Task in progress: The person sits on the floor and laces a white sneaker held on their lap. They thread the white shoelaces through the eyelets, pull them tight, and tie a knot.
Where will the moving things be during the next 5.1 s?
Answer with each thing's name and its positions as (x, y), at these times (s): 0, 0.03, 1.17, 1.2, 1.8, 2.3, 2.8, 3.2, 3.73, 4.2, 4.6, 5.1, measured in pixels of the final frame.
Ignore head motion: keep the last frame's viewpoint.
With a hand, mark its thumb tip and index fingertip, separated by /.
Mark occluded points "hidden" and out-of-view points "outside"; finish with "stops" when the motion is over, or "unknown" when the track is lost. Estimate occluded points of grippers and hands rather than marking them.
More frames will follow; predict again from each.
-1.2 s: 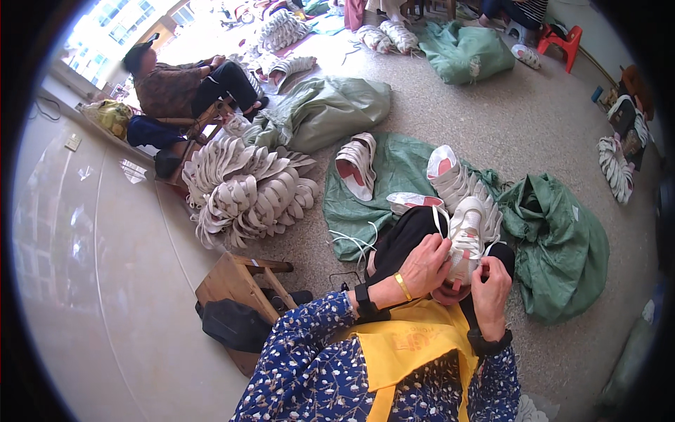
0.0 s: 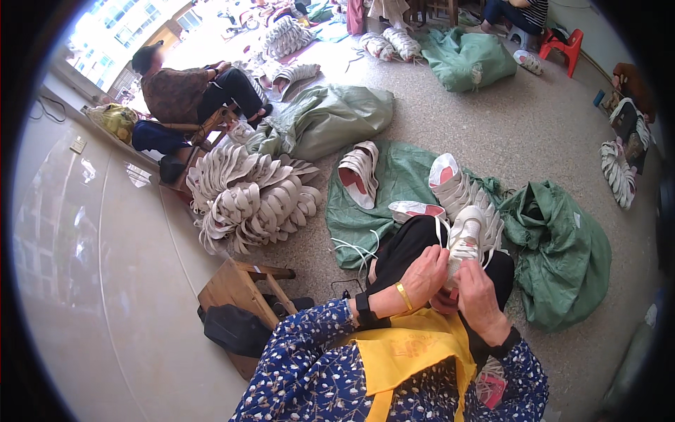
white sneaker with pink lining: (465, 245) (465, 245) (467, 242) (467, 243) (460, 256) stops
white shoelace: (464, 248) (464, 248) (465, 249) (465, 249) (472, 264) (480, 265) (464, 272) (460, 270) stops
left hand: (444, 268)/(444, 261) (444, 268)/(444, 261) (443, 264)/(444, 253) (443, 264)/(445, 253) (440, 263)/(440, 256) (463, 261)/(465, 254) (443, 258)/(441, 267) (399, 257)/(394, 265) (435, 248)/(436, 245) (450, 252)/(443, 263) (435, 253)/(429, 248) (427, 265)/(435, 247)
right hand: (462, 280)/(463, 276) (458, 282)/(458, 278) (455, 271)/(457, 271) (458, 274)/(460, 274) (520, 291)/(525, 298) (516, 266)/(513, 267) (529, 287)/(525, 298) (520, 310)/(519, 315) (489, 271)/(491, 265) (483, 262)/(478, 262) (488, 258)/(490, 264) (494, 258)/(493, 261)

